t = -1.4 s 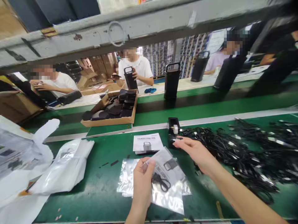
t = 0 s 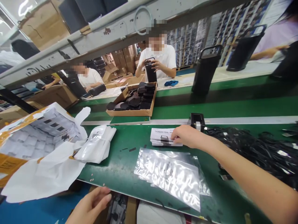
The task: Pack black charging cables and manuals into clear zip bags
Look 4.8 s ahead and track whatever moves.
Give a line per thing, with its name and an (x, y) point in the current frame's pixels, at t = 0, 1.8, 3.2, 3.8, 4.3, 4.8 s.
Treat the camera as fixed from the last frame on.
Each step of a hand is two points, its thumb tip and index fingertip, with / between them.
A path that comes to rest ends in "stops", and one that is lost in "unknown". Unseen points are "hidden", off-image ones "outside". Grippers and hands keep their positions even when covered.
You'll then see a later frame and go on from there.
white Thunder Trail Pro manual: (164, 136) (227, 209) (170, 162) (169, 162) (168, 162) (163, 162)
clear zip bag: (169, 174) (168, 169) (169, 169) (172, 169) (171, 170) (168, 170)
coiled black charging cable: hidden hidden (194, 173) (216, 165) (194, 170) hidden
coiled black charging cable: hidden hidden (203, 185) (218, 161) (217, 164) (217, 164)
left hand: (115, 191)/(116, 188) (193, 187)/(194, 186) (180, 170)/(184, 174) (183, 167)/(184, 172) (182, 165)/(183, 171) (176, 160)/(178, 166)
right hand: (175, 140)/(175, 143) (236, 210)/(237, 220) (213, 162)/(207, 162) (232, 158)/(227, 155) (207, 167)/(202, 168) (181, 162)/(180, 172)

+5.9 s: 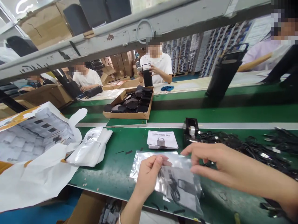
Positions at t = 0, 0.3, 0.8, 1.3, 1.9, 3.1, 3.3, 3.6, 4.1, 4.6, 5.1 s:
white Thunder Trail Pro manual: (182, 185) (181, 179) (186, 184) (184, 178) (178, 174) (111, 215) hidden hidden hidden hidden hidden
clear zip bag: (180, 184) (180, 177) (186, 182) (184, 178) (177, 174) (110, 215) hidden hidden hidden hidden hidden
coiled black charging cable: (174, 187) (173, 183) (181, 188) (179, 185) (175, 180) hidden hidden hidden hidden hidden hidden
white Thunder Trail Pro manual: (162, 139) (162, 139) (162, 139) (162, 139) (162, 139) (162, 139) (159, 139) (156, 143) (208, 166) (210, 176) (212, 188)
left hand: (162, 155)/(168, 161) (170, 158)/(168, 154) (166, 159)/(168, 153) (172, 162)/(170, 167) (167, 156)/(167, 162) (113, 201)/(106, 209) unknown
right hand: (191, 167)/(191, 165) (187, 163)/(189, 169) (196, 167)/(186, 168) (195, 136)/(197, 143) (186, 147)/(188, 154) (172, 152)/(167, 145) (172, 148)/(167, 143) (170, 147)/(170, 154) (219, 168)/(216, 171) (224, 182)/(222, 182) (223, 195)/(225, 203)

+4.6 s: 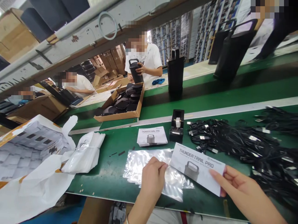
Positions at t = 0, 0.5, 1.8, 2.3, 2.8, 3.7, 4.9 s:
coiled black charging cable: (197, 162) (197, 162) hidden (174, 169) (171, 165) hidden (161, 179)
white Thunder Trail Pro manual: (197, 167) (200, 179) (148, 166) (145, 167) (144, 168) (149, 167) (168, 174)
clear zip bag: (155, 170) (153, 170) (155, 168) (153, 170) (152, 170) (152, 167) (169, 173)
left hand: (165, 164)/(170, 171) (164, 169)/(168, 166) (165, 175)/(170, 180) (163, 170)/(167, 175) (163, 170)/(165, 176) (132, 153)/(135, 153) (154, 159)/(155, 149)
right hand: (209, 172)/(209, 172) (209, 185)/(213, 192) (210, 170)/(192, 163) (177, 165)/(178, 160) (175, 165)/(177, 164) (141, 157)/(143, 163) (182, 160)/(172, 166)

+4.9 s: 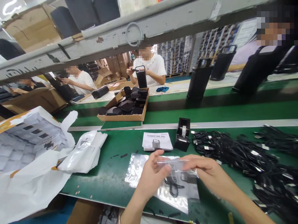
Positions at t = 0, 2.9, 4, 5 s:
white Thunder Trail Pro manual: (157, 141) (156, 141) (211, 185) hidden
clear zip bag: hidden (160, 180) (160, 173) (156, 172)
left hand: (166, 163)/(164, 154) (135, 200)/(137, 196) (173, 177)/(176, 182) (177, 187)/(180, 186)
right hand: (191, 167)/(182, 173) (167, 144)/(167, 147) (229, 195)/(231, 200) unknown

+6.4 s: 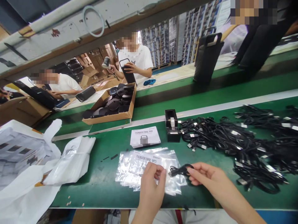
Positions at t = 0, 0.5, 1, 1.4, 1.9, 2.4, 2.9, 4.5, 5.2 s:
white Thunder Trail Pro manual: (145, 165) (144, 166) (130, 171) (153, 179) (159, 175) (163, 175) (157, 170) hidden hidden
clear zip bag: (150, 169) (150, 170) (131, 170) (154, 178) (158, 173) (162, 175) (158, 170) hidden hidden
coiled black charging cable: (181, 170) (158, 172) (151, 178) (144, 185) (155, 182) (156, 181) (155, 176) hidden hidden
left hand: (163, 171)/(165, 175) (163, 169)/(166, 172) (121, 156)/(125, 144) (147, 167)/(143, 170) (144, 158)/(146, 158) (150, 158)/(151, 156) (150, 156)/(151, 160) (97, 219)/(102, 207) (152, 173)/(153, 170)
right hand: (187, 167)/(187, 170) (165, 167)/(168, 180) (128, 160)/(133, 168) (171, 175)/(164, 157) (169, 153)/(162, 152) (174, 156)/(167, 161) (170, 126)/(173, 133) (153, 143)/(151, 140) (149, 143)/(150, 140)

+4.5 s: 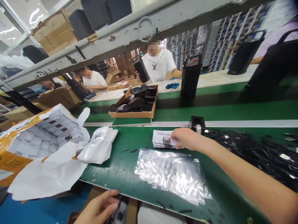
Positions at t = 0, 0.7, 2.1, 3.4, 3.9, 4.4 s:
white Thunder Trail Pro manual: (165, 138) (166, 138) (237, 187) (210, 185) (180, 169) (169, 168)
clear zip bag: (171, 174) (171, 174) (166, 169) (164, 168) (170, 169) (169, 169)
coiled black charging cable: hidden hidden hidden hidden outside (257, 192)
left hand: (122, 199)/(124, 191) (177, 174)/(175, 172) (189, 178)/(185, 176) (186, 176)/(191, 182) (190, 173)/(192, 180) (188, 175)/(192, 182)
right hand: (177, 146)/(175, 142) (172, 144)/(173, 141) (258, 198)/(260, 201) (223, 191)/(227, 201) (221, 181)/(205, 173) (249, 189)/(234, 180)

